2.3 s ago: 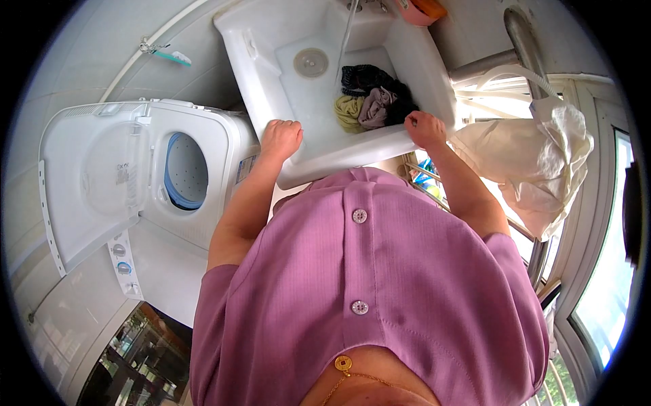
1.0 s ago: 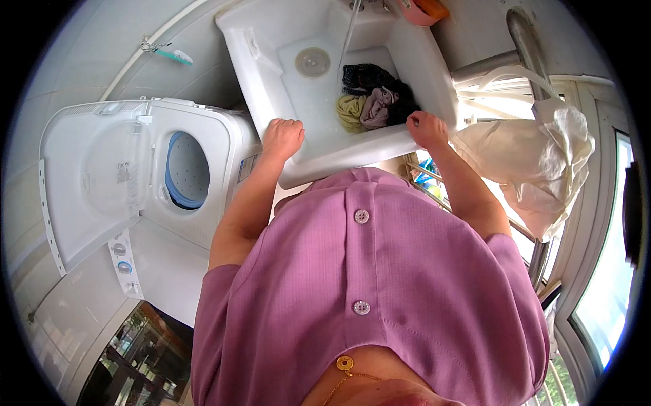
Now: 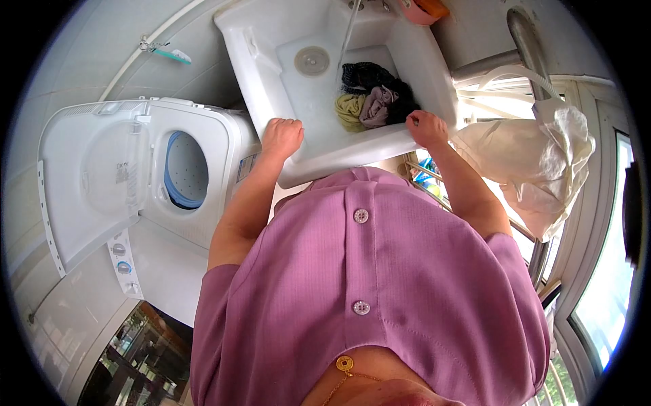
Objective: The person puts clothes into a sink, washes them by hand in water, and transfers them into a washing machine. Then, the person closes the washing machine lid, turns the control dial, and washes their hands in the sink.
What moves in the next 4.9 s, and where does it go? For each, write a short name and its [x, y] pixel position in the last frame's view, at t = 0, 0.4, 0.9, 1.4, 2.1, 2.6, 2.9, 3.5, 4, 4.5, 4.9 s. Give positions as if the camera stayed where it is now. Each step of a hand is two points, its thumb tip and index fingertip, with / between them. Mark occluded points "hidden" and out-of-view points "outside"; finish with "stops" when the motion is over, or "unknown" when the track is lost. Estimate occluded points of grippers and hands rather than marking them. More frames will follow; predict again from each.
right hand: [410, 118]/[412, 119] [410, 118]/[413, 119] [411, 117]/[413, 119] [409, 118]/[412, 119] [345, 57]/[333, 60] [375, 86]/[374, 84] [382, 34]/[379, 31] [387, 9]/[384, 12] [392, 3]/[391, 7] [380, 1]/outside [336, 53]/[329, 47]

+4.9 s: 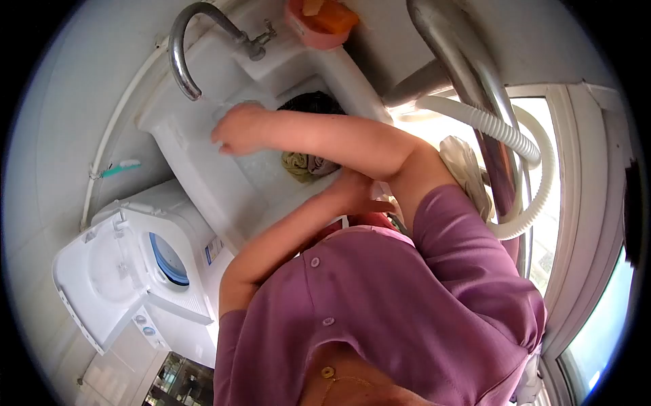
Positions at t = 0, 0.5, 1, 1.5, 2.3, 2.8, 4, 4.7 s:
yellow-green garment: [297, 165] [297, 165] [297, 165] [297, 165] [297, 165] [297, 165] [304, 158] [264, 153]
white cloth: [465, 173] [465, 173] [426, 232] [548, 278] [512, 239] [499, 221] [507, 240] hidden
left hand: [388, 192]/[391, 160] [384, 197]/[388, 176] [415, 335]/[447, 311] [355, 207]/[357, 173] [491, 312]/[526, 307] [355, 239]/[373, 236] [304, 165]/[293, 149] [277, 164]/[257, 152]
right hand: [228, 150]/[223, 141] [280, 132]/[275, 114] [432, 291]/[453, 266] unknown

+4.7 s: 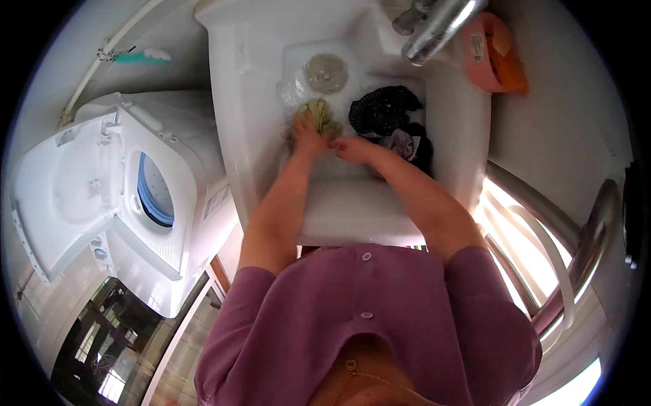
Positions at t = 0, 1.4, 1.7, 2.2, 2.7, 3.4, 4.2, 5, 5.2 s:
yellow-green garment: [317, 118] [363, 131] [335, 122] [351, 127] [343, 137] [339, 122] [339, 129] [323, 134] [321, 138]
left hand: [329, 139]/[313, 115] [376, 162]/[382, 141] [327, 96]/[317, 87] [363, 149]/[369, 133] [327, 131]/[317, 117] [329, 101]/[322, 94] [335, 140]/[332, 112] [302, 137]/[308, 118] [294, 132]/[306, 117]
right hand: [343, 153]/[340, 149] [368, 114]/[352, 118] [353, 115]/[348, 117] [362, 113]/[345, 119] [353, 133]/[361, 131] [350, 109]/[347, 109] [331, 131]/[333, 128] [334, 119]/[319, 124] [316, 128]/[306, 131]

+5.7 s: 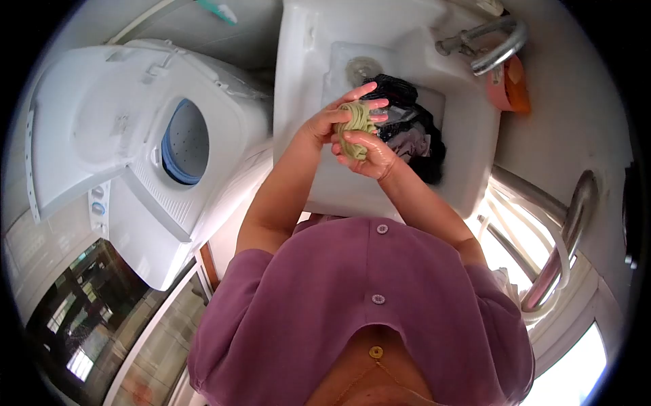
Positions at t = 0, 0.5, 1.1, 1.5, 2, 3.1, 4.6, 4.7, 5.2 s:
yellow-green garment: [355, 128] [360, 149] [380, 109] [378, 94] [260, 107] hidden hidden hidden hidden
dark striped underwear: [395, 99] [395, 99] [395, 99] [395, 99] [395, 99] [395, 99] [375, 102] [370, 101] [364, 111]
left hand: [348, 112]/[374, 89] [395, 106]/[398, 105] [370, 98]/[365, 80] [346, 79]/[350, 76] [157, 80]/[178, 52] [187, 122]/[180, 113] [315, 78]/[308, 73] [326, 81]/[318, 73] [353, 132]/[355, 121]
right hand: [346, 133]/[336, 129] [345, 138]/[346, 129] [390, 104]/[382, 96] [428, 83]/[411, 77] [401, 92]/[395, 85] [411, 95]/[414, 90] [447, 100]/[441, 90] [414, 110]/[409, 104] [389, 139]/[388, 135]

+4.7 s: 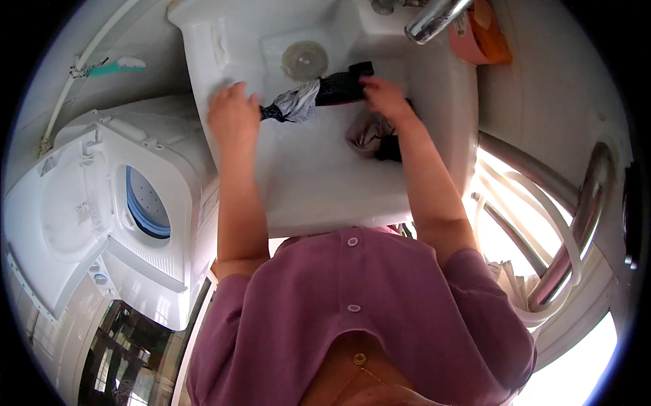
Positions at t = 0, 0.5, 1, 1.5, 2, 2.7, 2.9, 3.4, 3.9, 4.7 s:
dark striped underwear: [313, 95] [322, 98] [359, 77] [390, 70] [368, 121] [362, 119] [360, 107] [344, 121] [337, 144] [346, 100]
left hand: [251, 94]/[242, 88] [312, 128]/[310, 115] [266, 94]/[264, 83] [210, 96]/[218, 78] [252, 112]/[246, 101] [273, 144]/[272, 132] [261, 120]/[252, 109] [276, 112]/[275, 95] [305, 150]/[306, 126] [239, 107]/[236, 94]
right hand: [370, 88]/[362, 82] [353, 125]/[352, 120] [406, 67]/[404, 53] [439, 47]/[432, 32] [404, 100]/[398, 94] [431, 72]/[427, 58] [431, 77]/[425, 60] [404, 82]/[407, 61] [388, 81]/[358, 81] [417, 86]/[435, 80]

